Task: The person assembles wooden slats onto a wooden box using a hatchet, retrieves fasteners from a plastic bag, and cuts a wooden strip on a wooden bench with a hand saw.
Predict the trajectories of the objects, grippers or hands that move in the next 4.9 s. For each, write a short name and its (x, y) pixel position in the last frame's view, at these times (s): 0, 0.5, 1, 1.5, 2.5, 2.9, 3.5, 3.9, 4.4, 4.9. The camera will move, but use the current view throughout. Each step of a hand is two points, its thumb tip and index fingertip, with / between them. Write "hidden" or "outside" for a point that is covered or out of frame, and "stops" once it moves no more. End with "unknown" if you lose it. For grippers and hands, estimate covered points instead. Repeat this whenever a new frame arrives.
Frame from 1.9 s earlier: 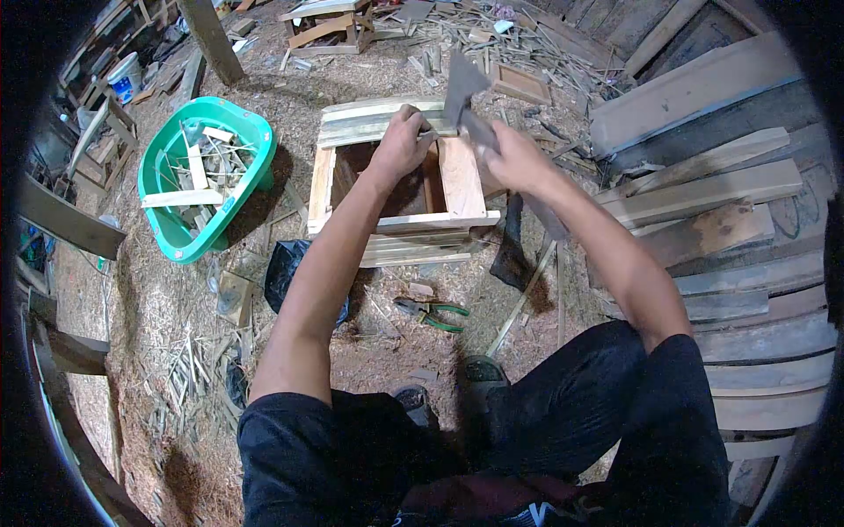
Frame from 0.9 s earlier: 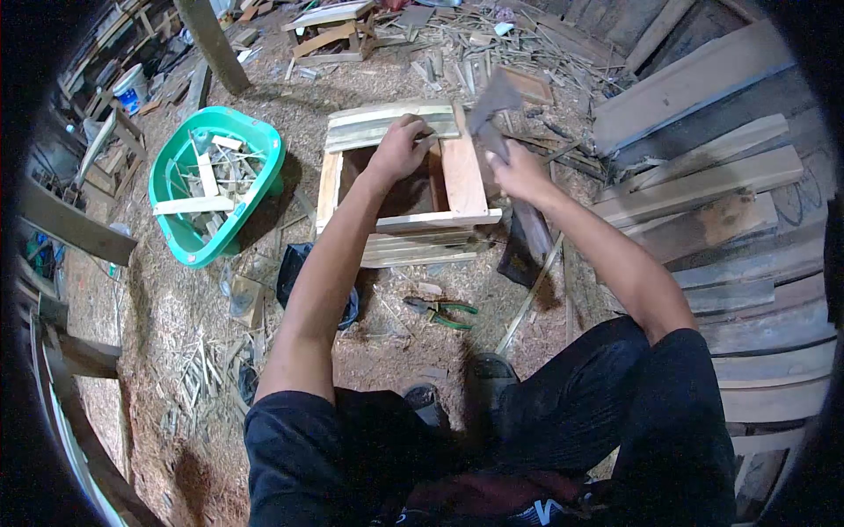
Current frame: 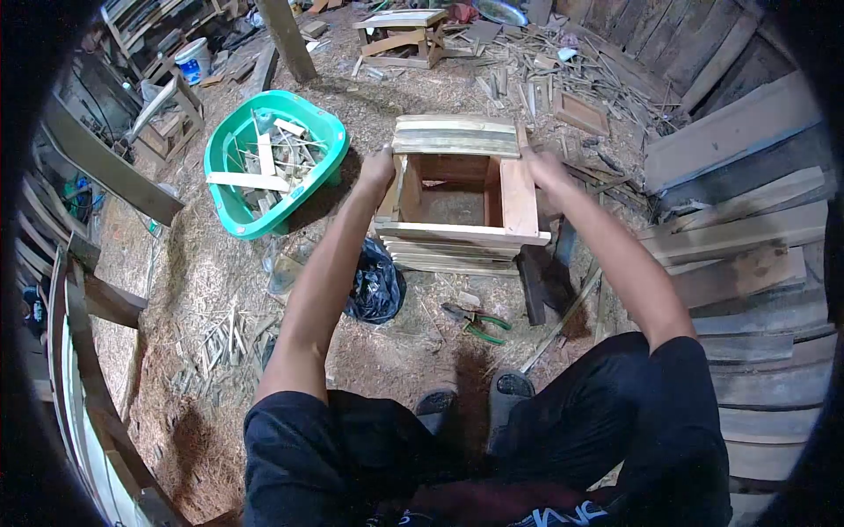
slatted wooden box: (456, 195) (450, 186) (435, 208) (461, 211) (452, 200) (454, 198) (464, 198) stops
black plastic bag of nails: (374, 285) (374, 285) (374, 285) (374, 285) (374, 285) (374, 285) (374, 285) (374, 285) (305, 306) (318, 299)
left hand: (389, 140)/(394, 156) (395, 130)/(390, 155) (431, 111)/(419, 126) (455, 144)/(457, 128) (463, 170)/(457, 170) (484, 186)/(468, 166) (361, 197)/(362, 191) (370, 338)/(371, 312) (376, 327)/(364, 297) (372, 328)/(365, 297)
right hand: (523, 149)/(525, 166) (528, 181)/(521, 192) (507, 222)/(517, 235) (525, 185)/(531, 176) (520, 186)/(528, 176) (511, 178)/(521, 163) (398, 280)/(382, 257) (391, 312)/(382, 301) (379, 293)/(374, 288) (381, 295)/(376, 292)

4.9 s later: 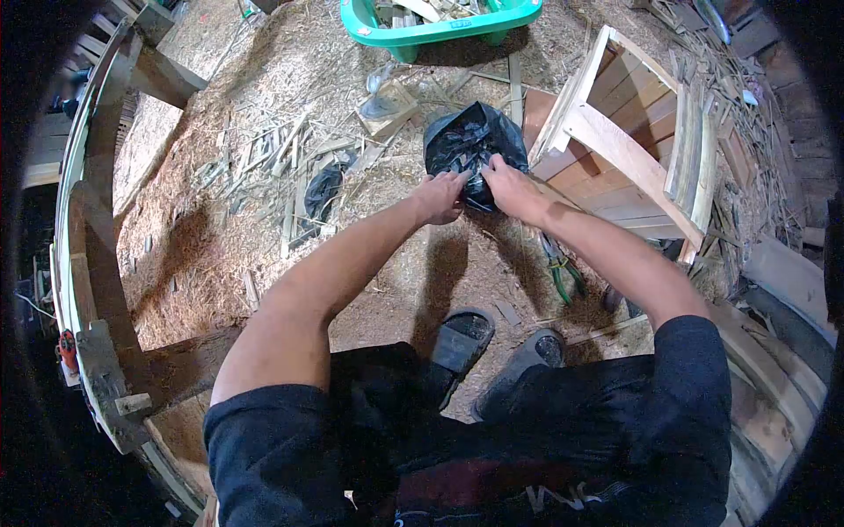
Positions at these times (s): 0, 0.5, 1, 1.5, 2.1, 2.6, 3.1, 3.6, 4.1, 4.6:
left hand: (459, 210)/(469, 173) (454, 215)/(473, 184) (450, 217)/(473, 192) (449, 219)/(471, 194) (451, 221)/(470, 194) (449, 222)/(472, 196) (448, 223)/(472, 196) (454, 172)/(455, 168) (482, 157)/(484, 160) (474, 157)/(476, 159)
right hand: (492, 182)/(487, 176) (492, 190)/(487, 186) (500, 173)/(497, 173) (498, 181)/(498, 180) (494, 179)/(496, 182) (491, 178)/(488, 176) (489, 174)/(491, 174) (492, 165)/(491, 163) (492, 161)/(486, 160) (492, 156)/(481, 162)

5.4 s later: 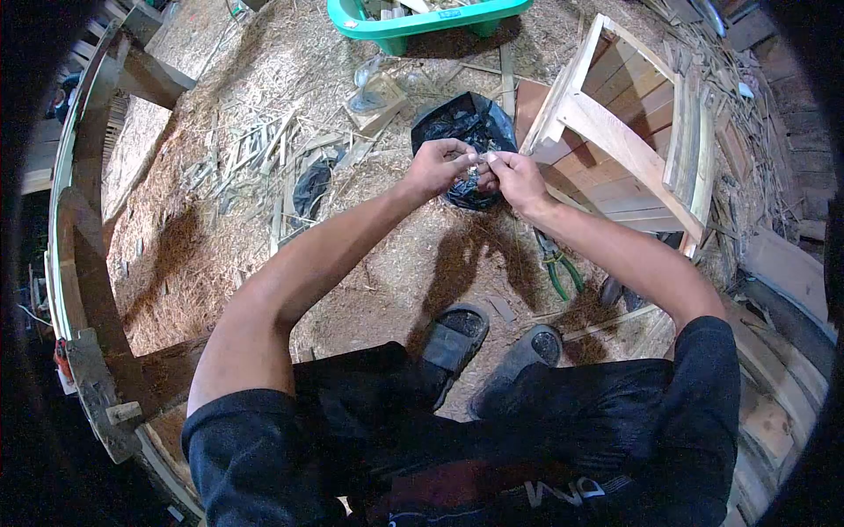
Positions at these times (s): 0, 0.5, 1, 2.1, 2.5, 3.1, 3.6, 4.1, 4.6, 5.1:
left hand: (476, 155)/(474, 156) (473, 159)/(470, 162) (447, 187)/(448, 170) (441, 218)/(455, 182) (443, 172)/(445, 166) (436, 198)/(452, 175) (436, 214)/(455, 184) (436, 221)/(451, 187) (431, 217)/(448, 190) (443, 202)/(458, 173)
right hand: (487, 154)/(476, 163) (480, 160)/(480, 160) (489, 166)/(484, 160) (472, 172)/(469, 168) (464, 157)/(462, 162) (476, 161)/(471, 155) (470, 171)/(467, 169) (470, 176)/(465, 169) (478, 195)/(461, 183) (481, 192)/(476, 178)

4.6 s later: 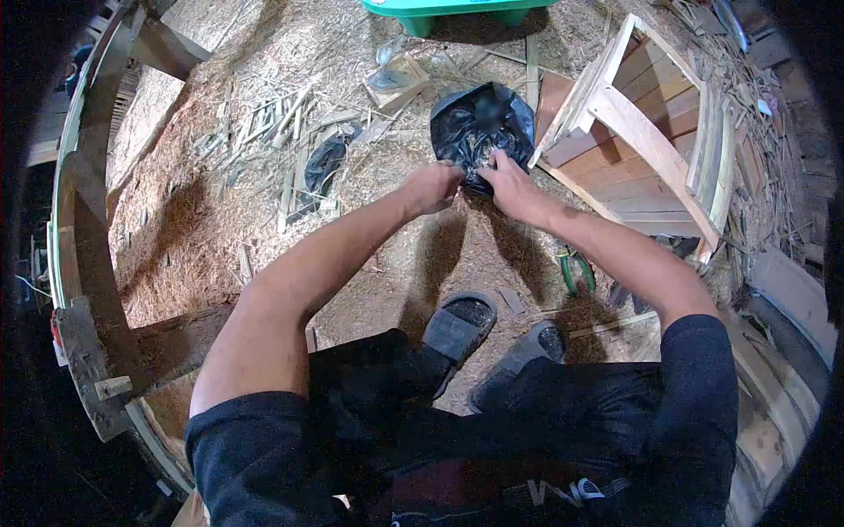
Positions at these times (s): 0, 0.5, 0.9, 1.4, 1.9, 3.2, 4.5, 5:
black plastic bag of nails: (481, 133) (483, 133) (479, 135) (489, 123) (487, 126) (480, 112) stops
small metal nails: hidden hidden hidden hidden hidden (543, 187) (712, 283) hidden
left hand: (447, 200)/(466, 175) (460, 187)/(477, 158) (453, 178)/(468, 158) (480, 151)/(498, 121) (467, 159)/(487, 129) (540, 192)/(542, 191) (708, 288)/(713, 276) (693, 292)/(702, 293)
right hand: (497, 182)/(480, 169) (500, 179)/(496, 165) (496, 173)/(491, 157) (498, 145)/(508, 123) (496, 137)/(503, 124) (563, 223)/(564, 219) (719, 292)/(727, 283) (661, 277)/(660, 279)

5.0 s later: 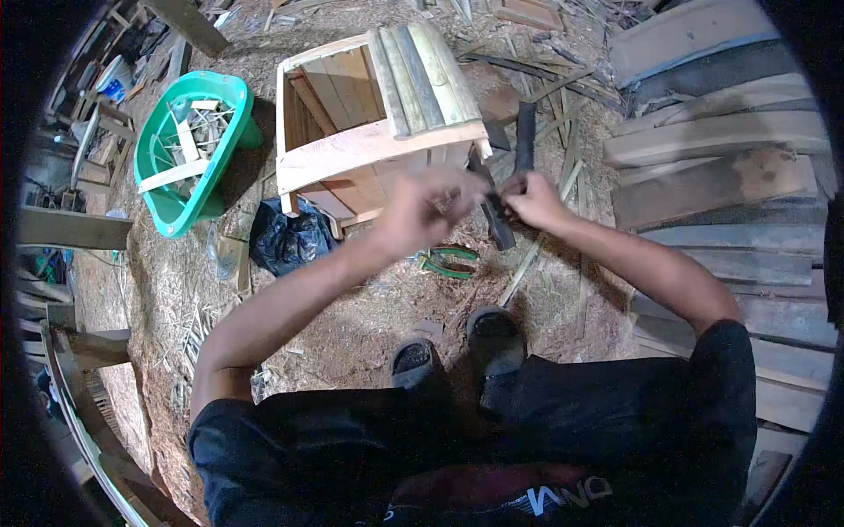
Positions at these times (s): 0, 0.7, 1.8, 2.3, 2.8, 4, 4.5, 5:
hatchet with wooden handle: (494, 215) (508, 187) (415, 6) (428, 5) (424, 9) (383, 1) outside (381, 4)
left hand: (474, 201)/(483, 192) (474, 155)/(475, 147) (361, 28)/(358, 26) (369, 26)/(363, 26) (370, 29)/(364, 25) (361, 33)/(357, 29) stops
right hand: (501, 195)/(506, 194) (482, 179)/(496, 176) (393, 8)/(397, 12) (406, 12)/(418, 10) (401, 14)/(412, 12) (418, 25)/outside stops

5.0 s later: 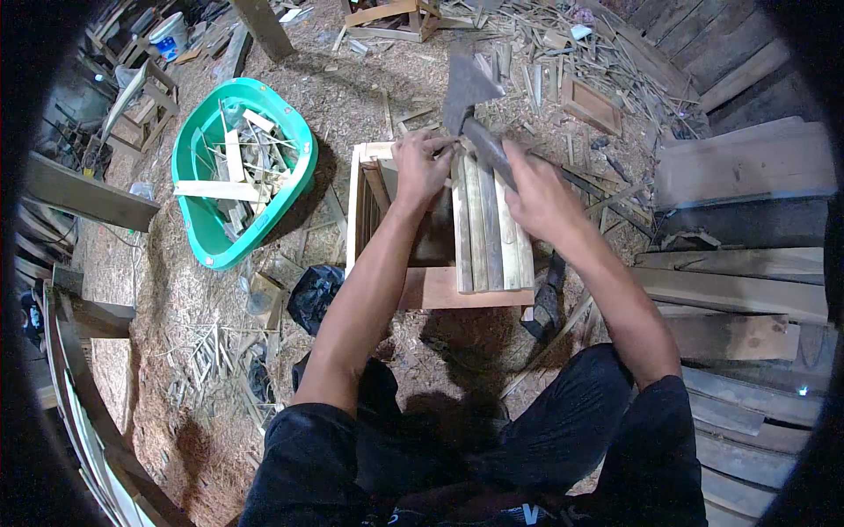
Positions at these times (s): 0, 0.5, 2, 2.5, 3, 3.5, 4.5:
hatchet with wooden handle: (485, 142) (486, 147) (487, 152) (490, 142) (502, 156) (503, 172) (503, 167)
right hand: (517, 191)/(514, 146) (519, 191)/(516, 147) (517, 198)/(514, 150) (513, 192)/(516, 146) (512, 207)/(526, 163) (508, 213)/(521, 174) (513, 208)/(529, 169)

